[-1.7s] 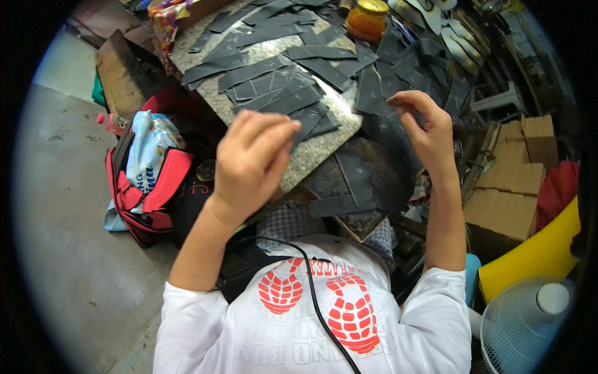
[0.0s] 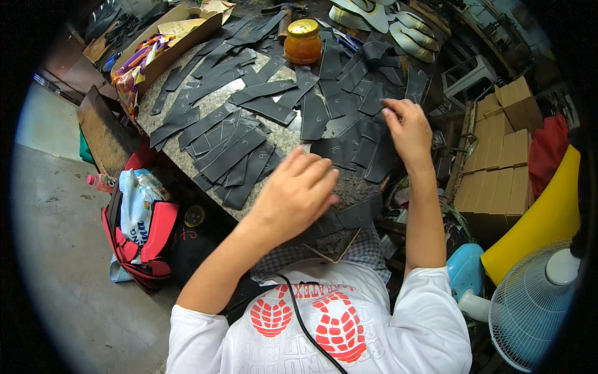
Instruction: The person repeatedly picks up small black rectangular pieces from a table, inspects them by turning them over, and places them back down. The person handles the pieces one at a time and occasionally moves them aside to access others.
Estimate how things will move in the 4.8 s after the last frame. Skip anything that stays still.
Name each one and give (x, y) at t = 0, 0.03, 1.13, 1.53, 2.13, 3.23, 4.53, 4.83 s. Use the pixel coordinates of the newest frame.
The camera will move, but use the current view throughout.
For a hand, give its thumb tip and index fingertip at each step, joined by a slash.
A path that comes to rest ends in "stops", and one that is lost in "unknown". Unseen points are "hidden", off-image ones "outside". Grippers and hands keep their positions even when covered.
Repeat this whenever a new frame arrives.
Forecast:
black tapered piece: (314, 117) (314, 117) (331, 117) hidden hidden (326, 119) stops
left hand: (334, 202)/(338, 173) (325, 196)/(328, 171) (289, 154)/(283, 148) (291, 154)/(283, 149) (298, 160)/(288, 154) (215, 174)/(205, 161) (302, 228)/(302, 216) (321, 230)/(322, 220)
right hand: (384, 113)/(384, 105) (390, 109)/(390, 103) (341, 103)/(342, 90) (311, 100)/(306, 91) (305, 98)/(305, 90) (323, 161)/(319, 150) (396, 178)/(398, 174) (373, 199)/(375, 194)

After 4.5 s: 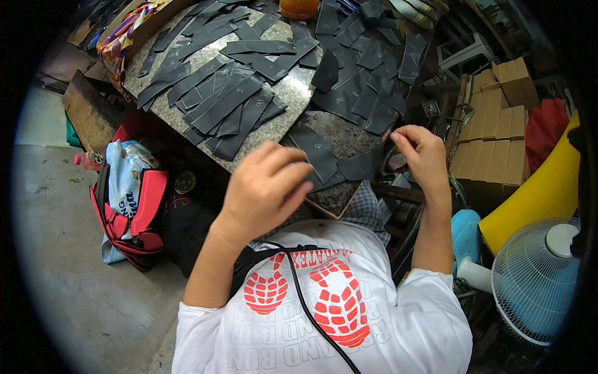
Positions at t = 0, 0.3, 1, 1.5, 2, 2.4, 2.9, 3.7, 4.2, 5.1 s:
black tapered piece: (325, 71) (325, 71) (325, 71) (325, 71) (331, 60) (348, 82) (335, 131) (336, 116) (311, 59) (287, 85)
black rectangular strip: (227, 106) (227, 106) (227, 106) (227, 106) (227, 106) (227, 106) (227, 106) (230, 87) (254, 112) (238, 166)
long black joined strap: (341, 172) (342, 171) (325, 177) (330, 178) stops
left hand: (302, 184)/(302, 170) (321, 188)/(322, 176) (309, 163)/(309, 156) (302, 184)/(306, 169) (301, 170)/(301, 154) (270, 145)/(267, 137) (276, 146)/(274, 131) (233, 92)/(226, 85) (244, 98)/(259, 82) (258, 128)/(265, 118)
right hand: (397, 136)/(399, 132) (375, 155)/(376, 150) (345, 176)/(346, 164) (344, 95)/(351, 77) (349, 56)/(356, 49) (354, 88)/(359, 70) (341, 134)/(348, 118) (332, 122)/(347, 110) (303, 61)/(306, 55) (284, 101)/(289, 85)

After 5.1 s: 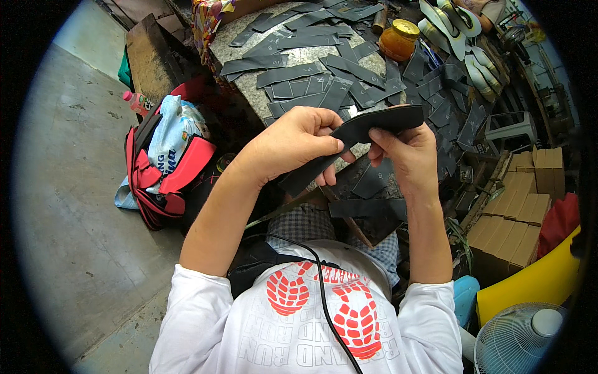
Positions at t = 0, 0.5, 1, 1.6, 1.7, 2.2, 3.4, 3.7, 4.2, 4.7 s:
black tapered piece: (385, 120) (381, 124) (385, 123) (397, 153) (392, 156) (424, 161) (446, 168) (445, 169) (437, 84) (320, 28)
black rectangular strip: (310, 170) (309, 173) (320, 169) (349, 200) (350, 204) (374, 191) (402, 207) (401, 206) (401, 142) (330, 84)
left hand: (344, 145)/(348, 138) (345, 146)/(350, 141) (352, 137)/(352, 148) (365, 176)/(362, 178) (361, 180)/(357, 180) (317, 133)/(312, 130) (270, 25)/(265, 23) (266, 29)/(257, 26) (263, 43)/(261, 34) (260, 43)/(258, 37)
right hand: (371, 131)/(379, 118) (368, 134)/(374, 123) (368, 139)/(380, 117) (376, 177)/(401, 138) (376, 176)/(393, 142) (421, 166)/(430, 144) (444, 174)/(451, 153) (445, 173)/(451, 153) (439, 86)/(427, 75) (310, 12)/(308, 13)

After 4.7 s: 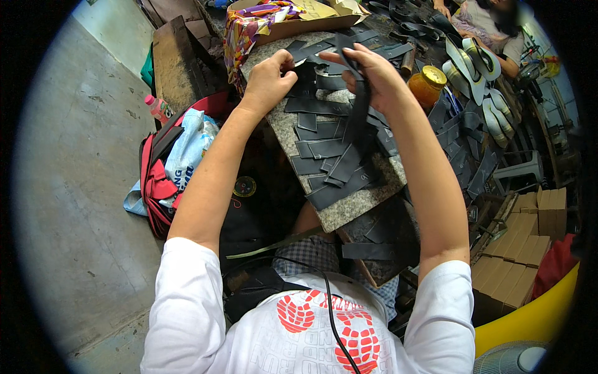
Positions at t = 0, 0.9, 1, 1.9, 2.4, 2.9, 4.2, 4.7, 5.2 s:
black tapered piece: (353, 67) (345, 71) (354, 64) (420, 124) (427, 171) (442, 206) (383, 199) stops
black rectangular strip: (356, 126) (358, 128) (359, 123) (393, 143) (395, 195) (411, 262) (354, 208) (336, 217) (336, 217)
black rectangular strip: hidden hidden hidden (381, 114) (390, 147) (385, 150) (385, 150) (389, 147) (394, 143)
left hand: (292, 73)/(290, 65) (297, 78)/(297, 70) (297, 76)/(295, 67) (354, 97)/(360, 94) (357, 102)/(363, 104) (337, 116)/(357, 104) (340, 227)/(351, 217) (361, 181)/(366, 154) (361, 159)/(365, 139)
right hand: (346, 49)/(344, 50) (318, 54)/(318, 44) (335, 45)/(334, 40) (417, 112)/(411, 104) (427, 158)/(421, 152) (444, 189)/(436, 178) (404, 180)/(414, 164) (393, 152)/(400, 133) (401, 148)/(402, 132)

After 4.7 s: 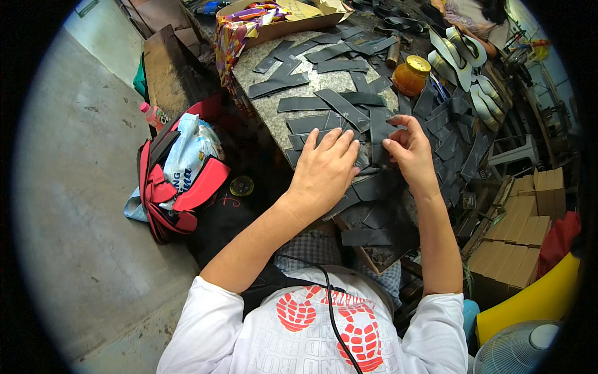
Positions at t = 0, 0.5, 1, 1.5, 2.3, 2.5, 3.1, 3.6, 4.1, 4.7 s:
black rectangular strip: (362, 98) (362, 98) (362, 98) (368, 85) (402, 119) (374, 158) (341, 154) (335, 149) (327, 139) (337, 144)
black tapered piece: hidden hidden hidden hidden hidden hidden (451, 193) (451, 193) (455, 169) (400, 186)
left hand: (354, 171)/(357, 143) (353, 148)/(355, 130) (345, 127)/(348, 115) (347, 128)/(347, 115) (345, 132)/(348, 115) (371, 172)/(360, 134) (333, 179)/(348, 166) (325, 176)/(343, 162) (323, 166)/(338, 151) (330, 170)/(345, 156)
right hand: (384, 140)/(390, 121) (391, 137)/(392, 120) (395, 124)/(395, 113) (386, 85)/(389, 82) (410, 117)/(405, 118) (389, 163)/(380, 161) (461, 206)/(457, 204) (460, 196)/(463, 192) (461, 171)/(465, 169) (409, 189)/(414, 177)

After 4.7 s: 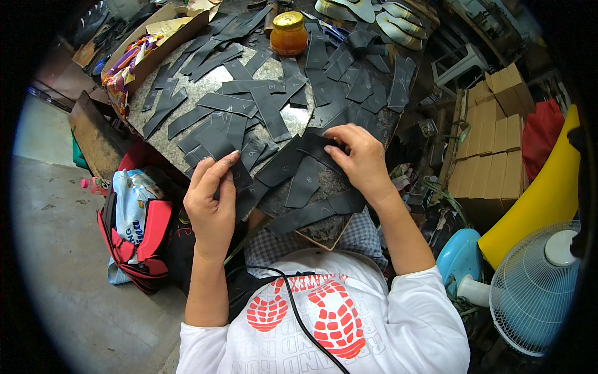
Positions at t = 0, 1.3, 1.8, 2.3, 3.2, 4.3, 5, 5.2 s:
black rectangular strip: (219, 146) (199, 119) (199, 118) (197, 120) (198, 122) (197, 130) (193, 127) (190, 128)
black tapered piece: (361, 86) (361, 86) (361, 86) (361, 86) (361, 86) (361, 86) (365, 77) (362, 51)
left hand: (227, 172)/(232, 153) (211, 142)/(213, 123) (210, 144)/(209, 122) (207, 143)/(207, 124) (204, 141)/(205, 122) (193, 142)/(190, 123) (195, 141)/(193, 125) (193, 142)/(192, 127)
right hand: (331, 148)/(332, 134) (326, 62)/(335, 58) (364, 56)/(364, 52) (367, 47)/(371, 47) (396, 96)/(397, 93) (378, 83)/(373, 78) (376, 79)/(382, 62) (357, 78)/(364, 54)

